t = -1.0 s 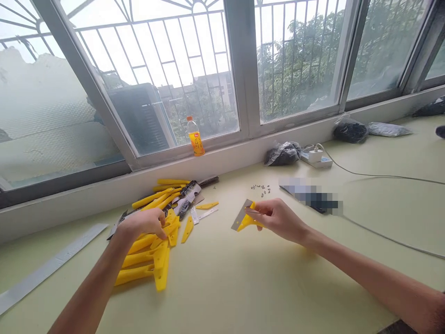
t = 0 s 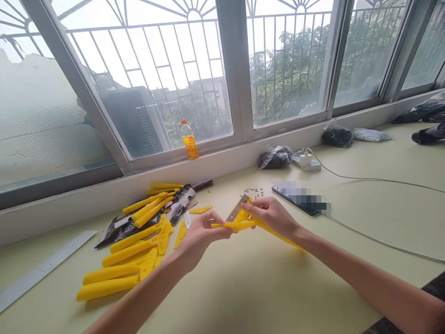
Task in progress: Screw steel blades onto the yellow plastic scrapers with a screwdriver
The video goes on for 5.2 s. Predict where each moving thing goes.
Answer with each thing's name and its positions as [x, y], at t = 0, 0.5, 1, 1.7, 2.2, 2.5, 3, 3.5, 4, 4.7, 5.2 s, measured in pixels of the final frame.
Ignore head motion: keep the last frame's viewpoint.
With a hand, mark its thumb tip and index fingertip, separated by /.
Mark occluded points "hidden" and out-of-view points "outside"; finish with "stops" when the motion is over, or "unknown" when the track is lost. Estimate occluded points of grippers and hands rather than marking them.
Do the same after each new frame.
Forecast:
yellow plastic scraper body: [264, 227] [266, 230] [266, 230] [267, 230] [264, 236] [265, 243] stops
steel scraper blade: [238, 208] [236, 212] [237, 212] [239, 209] [240, 211] [231, 231] stops
yellow plastic clamp plate: [229, 225] [239, 274] [230, 311] [240, 225] [231, 223] [223, 232] [210, 232] [220, 230] [230, 235] [231, 237] [232, 238]
small screwdriver: hidden hidden hidden hidden hidden hidden [236, 223] [254, 217] [256, 227] [256, 232] [256, 232]
left hand: [234, 229]/[221, 225] [237, 260]/[242, 254] [251, 296]/[226, 293] [238, 238]/[233, 241] [228, 226]/[228, 234] [221, 234]/[219, 242] [209, 233]/[207, 240] [220, 231]/[218, 239] [227, 234]/[223, 243] [228, 235]/[227, 245] [229, 238]/[226, 247]
right hand: [243, 206]/[248, 221] [243, 206]/[246, 222] [244, 206]/[247, 222] [243, 205]/[247, 222] [238, 218]/[244, 233] [234, 226]/[249, 239] [235, 232]/[249, 235] [246, 222]/[266, 224] [251, 234]/[264, 237] [252, 236]/[264, 240] [252, 237]/[265, 241]

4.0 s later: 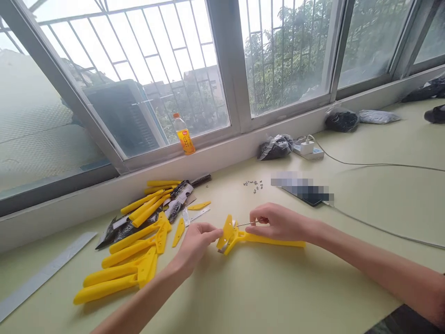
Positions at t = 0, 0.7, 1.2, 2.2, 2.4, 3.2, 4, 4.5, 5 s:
yellow plastic clamp plate: [227, 232] [228, 233] [229, 235] [230, 235] [230, 234] [231, 235] [233, 240] [233, 236] [239, 240]
small screwdriver: [253, 223] [254, 227] [254, 227] [254, 228] [254, 227] [253, 228] [249, 234] [253, 226] [242, 247]
left hand: [223, 231]/[219, 240] [225, 232]/[224, 242] [225, 235]/[223, 244] [231, 239]/[227, 243] [231, 239]/[226, 242] [233, 240]/[227, 246] [233, 247]/[225, 253] [238, 246]/[242, 250] [243, 253]/[250, 259]
right hand: [248, 230]/[262, 232] [249, 232]/[262, 235] [249, 233]/[263, 236] [249, 234]/[263, 236] [249, 233]/[263, 235] [249, 233]/[263, 236] [252, 244]/[265, 239] [253, 244]/[261, 235] [243, 252]/[249, 245]

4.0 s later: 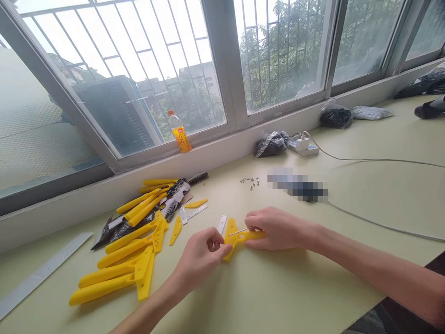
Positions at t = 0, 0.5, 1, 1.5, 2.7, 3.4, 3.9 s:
steel scraper blade: [222, 225] [222, 225] [222, 225] [222, 225] [227, 249] [219, 227] [230, 251]
yellow plastic clamp plate: [230, 237] [230, 233] [236, 237] [239, 242] [242, 246] [243, 246] [246, 246]
small screwdriver: [246, 230] [249, 223] [239, 243] [248, 237] hidden hidden hidden
left hand: [230, 244]/[222, 250] [235, 243]/[239, 246] [240, 249]/[247, 255] [218, 227]/[212, 227] [223, 253]/[221, 247] [220, 235]/[219, 236] [231, 256]/[233, 255]
right hand: [249, 241]/[262, 235] [250, 241]/[257, 231] [240, 249]/[245, 242] [242, 249]/[254, 243] [245, 254]/[253, 247] stops

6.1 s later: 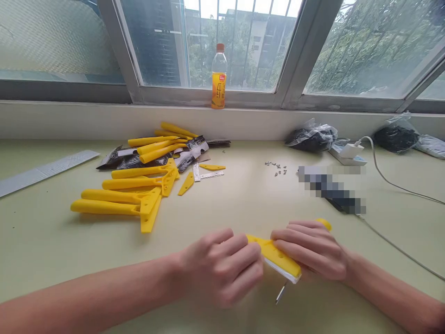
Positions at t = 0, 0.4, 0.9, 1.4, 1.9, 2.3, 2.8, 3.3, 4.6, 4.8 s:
yellow plastic scraper body: [289, 249] [299, 238] [300, 258] [298, 249] [296, 233] [291, 237] [285, 229] [277, 219] [272, 211] [274, 211]
steel scraper blade: [280, 270] [286, 242] [300, 276] [292, 260] [254, 219] [250, 213] [240, 212] [235, 209] [264, 240] [266, 240]
yellow plastic clamp plate: [274, 254] [291, 236] [293, 264] [291, 251] [262, 220] [255, 224] [246, 218] [243, 213] [262, 230] [265, 230]
small screwdriver: [284, 289] [317, 259] [318, 303] [312, 284] [277, 207] [268, 213] [294, 171] [297, 173] [289, 217] [292, 204]
left hand: [255, 266]/[256, 270] [264, 273]/[276, 238] [263, 281]/[279, 259] [262, 259]/[273, 248] [256, 221]/[271, 234] [266, 229]/[266, 225] [261, 223]/[246, 218] [259, 217]/[240, 214] [235, 235]/[264, 232] [234, 237]/[265, 231]
right hand: [291, 255]/[277, 254] [289, 243]/[287, 237] [302, 266]/[289, 258] [294, 253]/[287, 247] [270, 220]/[261, 226] [261, 224]/[270, 232] [291, 171]/[288, 177] [293, 173]/[288, 176] [298, 210]/[294, 218] [299, 195]/[293, 201]

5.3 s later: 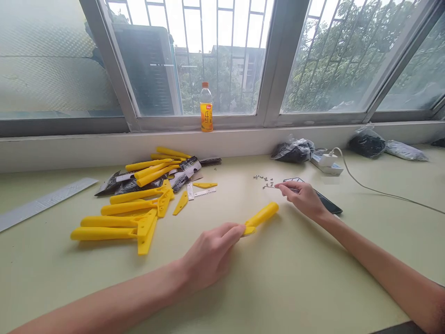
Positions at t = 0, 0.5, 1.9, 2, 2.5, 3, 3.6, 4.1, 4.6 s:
steel scraper blade: [237, 233] [222, 217] stops
yellow plastic clamp plate: [247, 231] [228, 220] stops
small screwdriver: [282, 187] [271, 187] [278, 188] [275, 189] [254, 209] [253, 209] stops
small metal screw: hidden hidden [260, 187] [256, 189] [229, 207] [228, 208] stops
left hand: [232, 244]/[249, 237] [239, 222]/[231, 214] [239, 222]/[231, 215] stops
right hand: [280, 186]/[276, 189] [280, 185]/[272, 187] [278, 187]/[276, 190] [278, 189]/[274, 191] [258, 209]/[251, 210] [256, 210]/[250, 211] [256, 210]/[250, 212] [256, 210]/[251, 213] [255, 213]/[248, 214]

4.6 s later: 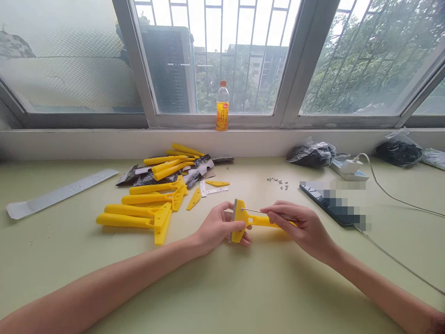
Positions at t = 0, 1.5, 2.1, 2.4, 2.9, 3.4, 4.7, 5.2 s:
yellow plastic scraper body: [262, 221] [258, 210] [255, 209] [249, 203] [249, 202] [247, 200] stops
steel scraper blade: [233, 217] [231, 213] [233, 214] [233, 212] [230, 210] stops
yellow plastic clamp plate: [239, 220] [237, 216] [238, 214] [237, 210] [235, 209] stops
small screwdriver: [268, 213] [269, 222] [270, 222] [271, 220] [272, 222] [272, 217] [269, 219] [273, 213]
small metal screw: [242, 210] [242, 211] [242, 209] [241, 207] [239, 204] stops
left hand: [251, 223]/[241, 215] [251, 220]/[241, 213] [248, 224]/[240, 218] [244, 221]/[236, 216] [242, 217]/[236, 212] stops
right hand: [271, 215]/[263, 215] [276, 228]/[261, 222] [275, 227]/[263, 222] [271, 223]/[274, 226] [273, 226]/[275, 227] [275, 222]/[274, 223] [274, 224]/[267, 221] [275, 220]/[272, 215]

